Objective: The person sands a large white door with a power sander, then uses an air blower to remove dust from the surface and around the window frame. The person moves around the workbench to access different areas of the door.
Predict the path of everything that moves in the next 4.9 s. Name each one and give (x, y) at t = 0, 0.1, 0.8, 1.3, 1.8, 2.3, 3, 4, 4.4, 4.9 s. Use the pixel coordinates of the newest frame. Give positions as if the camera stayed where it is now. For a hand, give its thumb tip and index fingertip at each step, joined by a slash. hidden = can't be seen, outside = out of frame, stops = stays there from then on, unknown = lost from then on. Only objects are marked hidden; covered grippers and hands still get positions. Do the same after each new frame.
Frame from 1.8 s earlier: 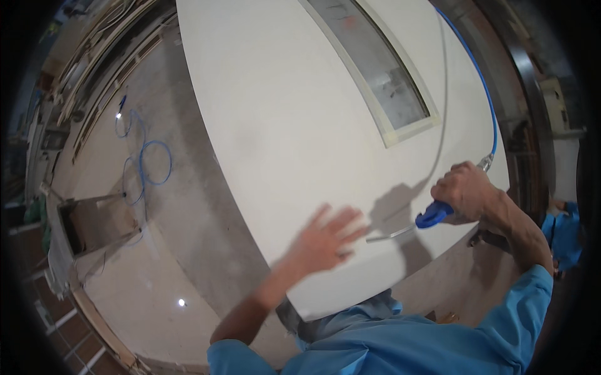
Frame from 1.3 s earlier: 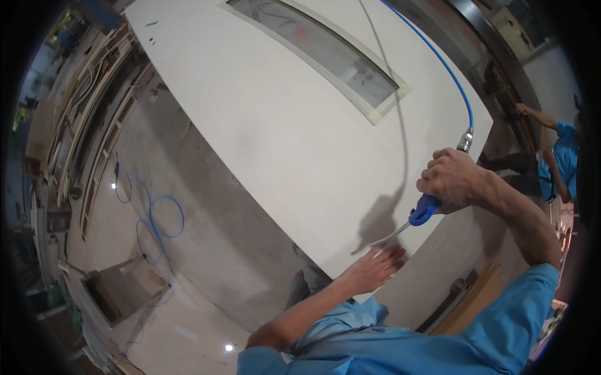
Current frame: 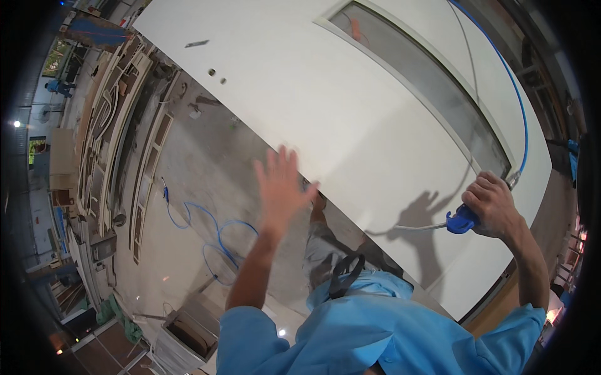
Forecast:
blue air blow gun with hose: (462, 219) (453, 197) (451, 115) (431, 122) (502, 202) (533, 192) (272, 102) (386, 158) (450, 205) (436, 208)
left hand: (324, 190)/(307, 159) (331, 200)/(318, 170) (366, 152)/(380, 125) (309, 66)/(325, 49) (432, 205)/(453, 196) (419, 87)/(414, 80) (268, 89)/(273, 80) (386, 138)/(396, 141) (452, 186)/(464, 193) (441, 195)/(450, 196)
right hand: (468, 211)/(472, 203) (458, 195)/(463, 184) (450, 122)/(464, 119) (440, 128)/(446, 110) (509, 199)/(518, 184) (543, 169)/(535, 154) (353, 221)/(382, 229) (427, 272)/(436, 285) (473, 227)/(484, 242) (422, 288)/(422, 311)

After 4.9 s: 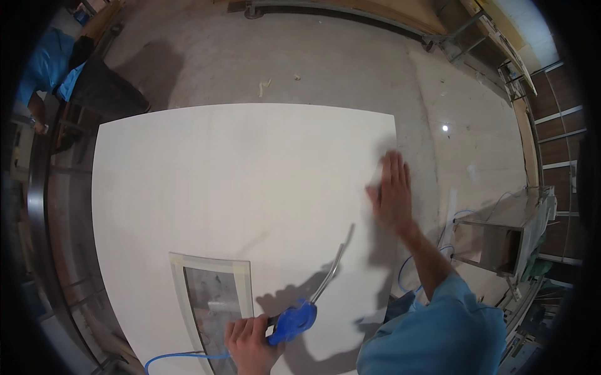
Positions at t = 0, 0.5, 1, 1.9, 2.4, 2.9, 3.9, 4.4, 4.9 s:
blue air blow gun with hose: (293, 322) (224, 344) (237, 368) outside outside outside outside outside outside
left hand: (278, 326)/(269, 321) (225, 356)/(213, 346) (232, 373)/(221, 372) outside outside outside outside outside outside
right hand: (363, 188)/(386, 156) (191, 171)/(198, 124) (113, 147)/(116, 116) (171, 262)/(150, 253) (190, 357)/(170, 347) (217, 374)/(197, 362) (313, 325)/(293, 326) (346, 373)/outside (338, 354)/(324, 363)

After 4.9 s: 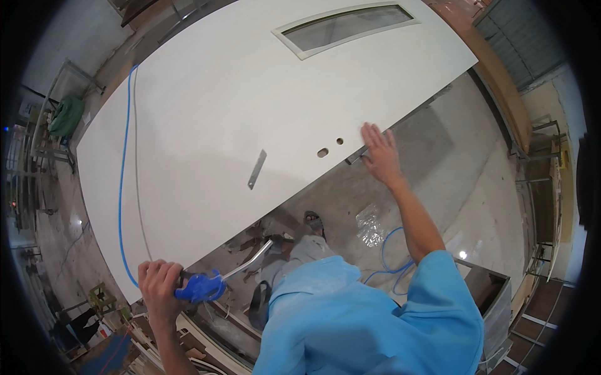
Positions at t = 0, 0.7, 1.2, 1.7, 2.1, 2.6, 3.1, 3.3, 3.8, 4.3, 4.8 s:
blue air blow gun with hose: (200, 288) (182, 307) (144, 307) (127, 321) (125, 328) (114, 325) (110, 318) (111, 311) (115, 290) (154, 263) (166, 218)
metal utility knife blade: (256, 169) (256, 169) (256, 169) (256, 169) (256, 169) (256, 169) (256, 169) (256, 169) (256, 169) (265, 160) (179, 216)
left hand: (185, 279)/(177, 272) (161, 307)/(157, 298) (132, 313)/(127, 309) (115, 319)/(111, 317) (111, 330)/(108, 327) (105, 324)/(102, 324) (105, 316)/(100, 314) (104, 312)/(100, 310) (109, 294)/(105, 291) (152, 275)/(149, 265) (173, 233)/(170, 212)
right hand: (365, 157)/(364, 127) (273, 241)/(265, 206) (187, 205)/(183, 174) (188, 244)/(183, 218) (166, 307)/(148, 288) (140, 292)/(127, 270) (138, 215)/(139, 194) (127, 300)/(118, 285) (202, 203)/(213, 196) (263, 162)/(270, 163) (182, 203)/(182, 202)

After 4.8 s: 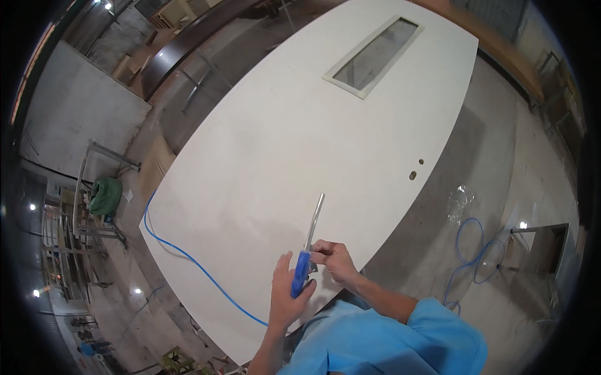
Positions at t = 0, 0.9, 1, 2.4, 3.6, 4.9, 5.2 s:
blue air blow gun with hose: (301, 271) (289, 292) (279, 281) (301, 310) (248, 184) (185, 337) (180, 339)
metal utility knife blade: (313, 265) (271, 288) (261, 277) (286, 297) (235, 191) hidden hidden
left hand: (314, 282)/(304, 265) (283, 306)/(275, 307) (279, 297)/(270, 299) (294, 319)/(290, 310) (254, 207)/(247, 211) (189, 349)/(184, 346) (176, 344)/(173, 342)
right hand: (309, 254)/(307, 253) (311, 270)/(300, 238) (320, 287)/(298, 262) (382, 207)/(380, 186) (284, 126)/(281, 107) (259, 312)/(253, 288) (233, 356)/(218, 342)

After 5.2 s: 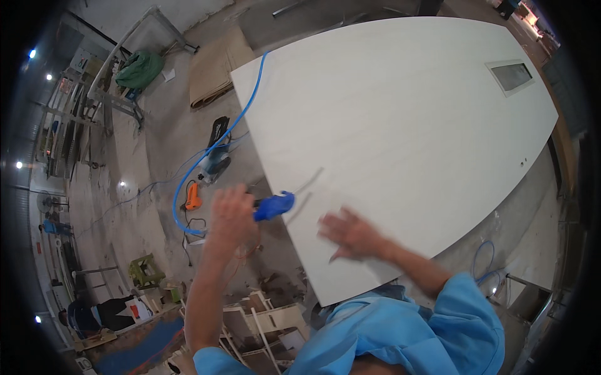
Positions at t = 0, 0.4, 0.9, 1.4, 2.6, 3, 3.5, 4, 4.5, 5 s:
blue air blow gun with hose: (272, 206) (240, 238) (231, 163) (186, 115) (268, 9) outside outside outside outside (463, 2)
left hand: (253, 217)/(253, 211) (218, 234)/(219, 227) (211, 150)/(215, 143) (172, 110)/(172, 103) (265, 2)/outside outside outside outside outside outside/(462, 1)
right hand: (333, 257)/(322, 229) (308, 225)/(309, 193) (393, 144)/(419, 135) (275, 119)/(287, 96) (338, 34)/(362, 37) (363, 80)/(376, 96) (396, 21)/(411, 23) (419, 15)/(433, 21) (467, 45)/(476, 57) (473, 71)/(471, 74)

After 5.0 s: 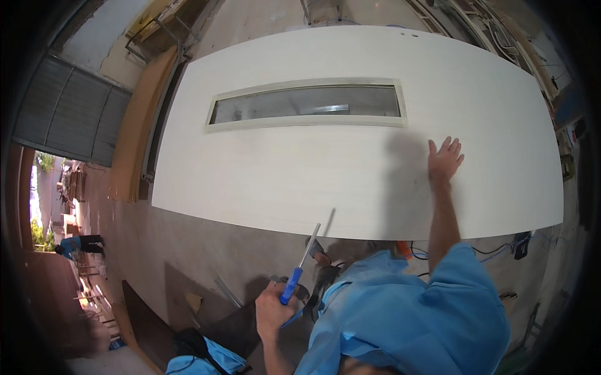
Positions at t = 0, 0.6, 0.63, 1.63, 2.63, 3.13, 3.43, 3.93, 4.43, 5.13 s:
blue air blow gun with hose: (292, 284) (245, 278) (245, 277) (243, 184) (295, 146) (296, 161) (355, 179) (340, 152) (360, 148) (345, 153)
metal utility knife blade: hidden hidden hidden (234, 193) (247, 184) (215, 258) (227, 228) (264, 177) (263, 180) (270, 179)
left hand: (293, 295)/(288, 289) (239, 288)/(236, 282) (240, 287)/(237, 280) (244, 195)/(253, 188) (256, 189)/(257, 182) (219, 257)/(218, 252) (228, 235)/(228, 233) (259, 184)/(257, 173) (262, 187)/(258, 175) (269, 184)/(267, 171)
right hand: (421, 145)/(442, 138) (292, 222)/(291, 199) (312, 212)/(316, 190) (239, 215)/(240, 197) (302, 142)/(301, 151) (300, 164)/(302, 171) (352, 195)/(360, 185) (344, 163)/(350, 153) (364, 156)/(367, 147) (349, 162)/(351, 152)

